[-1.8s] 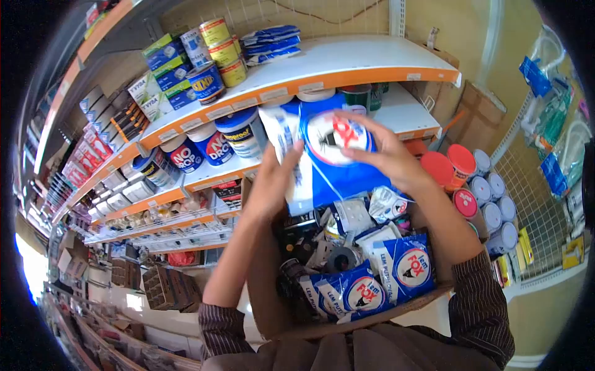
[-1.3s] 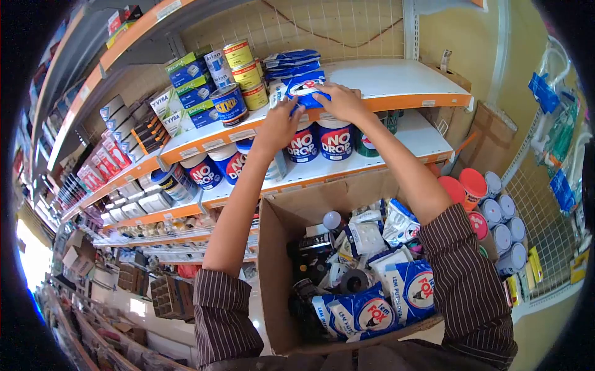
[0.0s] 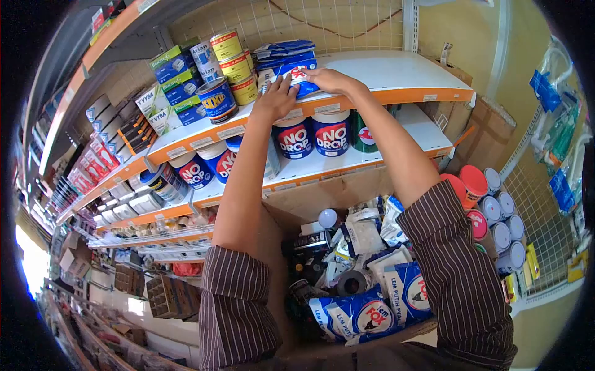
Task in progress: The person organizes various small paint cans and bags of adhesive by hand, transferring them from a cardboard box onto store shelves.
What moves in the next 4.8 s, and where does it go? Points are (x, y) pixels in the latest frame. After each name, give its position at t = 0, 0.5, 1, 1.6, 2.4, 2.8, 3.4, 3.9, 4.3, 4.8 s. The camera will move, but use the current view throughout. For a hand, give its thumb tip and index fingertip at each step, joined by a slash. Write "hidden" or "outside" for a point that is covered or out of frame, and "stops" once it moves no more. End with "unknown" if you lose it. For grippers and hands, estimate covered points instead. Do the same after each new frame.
large blue Lem Fox glue bag: (290, 79) (296, 79) (299, 94) stops
large blue Lem Fox glue bag: (392, 218) (392, 218) (400, 225) (395, 217) (359, 243) (351, 235) (351, 233) (336, 182) (288, 77) (287, 77)
left hand: (295, 90)/(290, 75) (292, 95)/(288, 80) (376, 196)/(376, 181) (400, 235)/(384, 212) (324, 216)/(338, 233) (320, 215)/(320, 231) (342, 228)/(327, 216) (316, 189)/(287, 154) (286, 87)/(278, 78) (283, 94)/(274, 75)
right hand: (305, 76)/(298, 72) (325, 79)/(323, 79) (404, 213)/(407, 207) (393, 209)/(397, 198) (369, 258)/(362, 233) (362, 246)/(357, 229) (369, 231)/(362, 222) (362, 192)/(359, 150) (302, 77)/(305, 63) (291, 86)/(298, 66)

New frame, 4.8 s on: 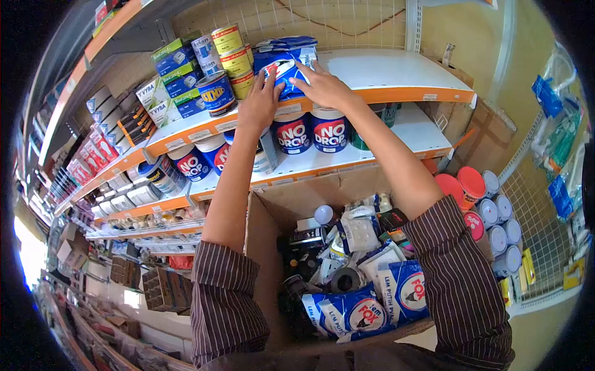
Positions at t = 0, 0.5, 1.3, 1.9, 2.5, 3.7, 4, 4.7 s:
large blue Lem Fox glue bag: (404, 292) (404, 292) (404, 292) (408, 292) (399, 262) (342, 168) (289, 51) (284, 58)
left hand: (282, 89)/(274, 70) (282, 93)/(287, 73) (317, 192)/(318, 173) (377, 283)/(379, 271) (386, 272)/(388, 261) (332, 191)/(301, 142) (269, 62)/(247, 47) (281, 86)/(277, 70)
right hand: (290, 81)/(298, 61) (300, 92)/(293, 68) (362, 200)/(354, 184) (409, 279)/(408, 264) (407, 244)/(403, 231) (363, 185)/(366, 129) (305, 53)/(316, 25) (296, 83)/(295, 58)

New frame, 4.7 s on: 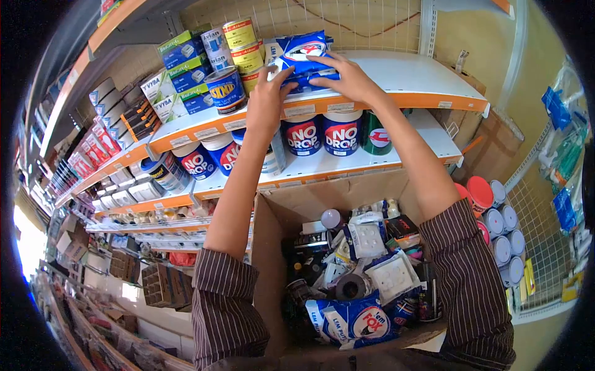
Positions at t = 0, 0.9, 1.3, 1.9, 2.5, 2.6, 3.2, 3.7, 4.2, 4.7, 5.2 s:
left hand: (295, 85)/(292, 68) (294, 93)/(295, 67) (291, 83)/(298, 62) (288, 85)/(280, 63) (301, 75)/(291, 55) (304, 78)/(293, 57) (310, 83)/(301, 62) (309, 85)/(300, 59) (274, 87)/(278, 70) (311, 261)/(315, 245) (336, 317)/(337, 298)
right hand: (312, 83)/(310, 57) (321, 90)/(313, 58) (321, 79)/(310, 55) (317, 73)/(317, 59) (316, 56)/(315, 47) (312, 53)/(309, 41) (289, 47)/(293, 47) (318, 50)/(314, 39) (331, 75)/(331, 56) (361, 243)/(353, 231) (369, 312)/(367, 296)

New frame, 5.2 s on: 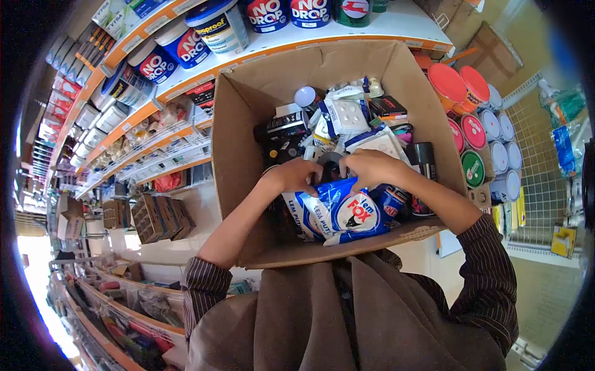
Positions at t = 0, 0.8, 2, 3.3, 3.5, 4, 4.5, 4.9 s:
large blue Lem Fox glue bag: (346, 211) (362, 156) (334, 165) (285, 100) (284, 99) (288, 95) (293, 98) (265, 44)
small blue Lem Fox glue bag: (296, 213) (296, 213) (356, 121) hidden outside outside outside outside
left hand: (315, 204)/(315, 181) (322, 177)/(325, 174) (331, 169)/(307, 142) (280, 124)/(273, 106) (280, 125)/(272, 108) (285, 125)/(279, 104) (287, 128)/(278, 105) (249, 75)/(249, 61)
right hand: (353, 195)/(350, 176) (362, 118)/(356, 126) (368, 130)/(356, 107) unknown

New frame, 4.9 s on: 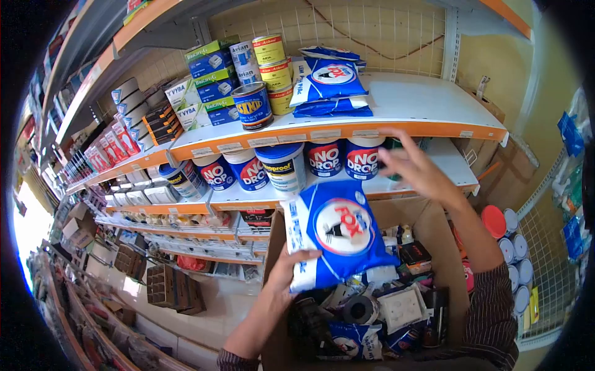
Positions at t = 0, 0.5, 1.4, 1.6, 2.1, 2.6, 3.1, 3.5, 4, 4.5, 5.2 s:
large blue Lem Fox glue bag: (335, 232) (343, 48) (326, 65) (328, 65) (326, 63) (328, 65) (328, 66) (324, 69) stops
left hand: (319, 256)/(316, 232) (321, 51)/(306, 37) (325, 97)/(311, 82) (323, 104)/(315, 85) (324, 93)/(316, 78) (318, 94)/(306, 82) (308, 101)/(298, 87) (308, 154)/(304, 145) (354, 254)/(356, 247) (352, 307)/(356, 297) (360, 324)/(360, 295)
right hand: (383, 152)/(381, 138) (364, 48)/(363, 25) (337, 76)/(344, 66) (344, 107)/(341, 72) (339, 93)/(341, 67) (340, 98)/(350, 70) (358, 77)/(357, 69) (383, 85)/(377, 77) (402, 235)/(397, 219) (386, 308)/(375, 291) (373, 321)/(367, 307)

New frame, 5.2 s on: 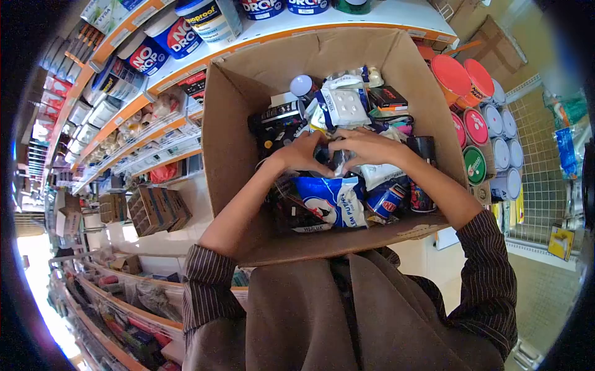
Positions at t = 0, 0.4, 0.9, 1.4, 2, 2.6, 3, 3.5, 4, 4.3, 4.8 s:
tape roll in white wrapper with blue diamond label: (332, 158) (323, 118) (318, 102) (260, 61) (48, 100) hidden hidden hidden hidden hidden hidden
left hand: (329, 177)/(325, 141) (332, 134)/(329, 106) (308, 111)/(300, 77) (246, 71)/(244, 53) (43, 111)/(44, 104) unknown
right hand: (346, 172)/(335, 154) (336, 108)/(328, 101) (337, 110)/(336, 86) (282, 66)/(291, 34) (47, 110)/(61, 67) unknown

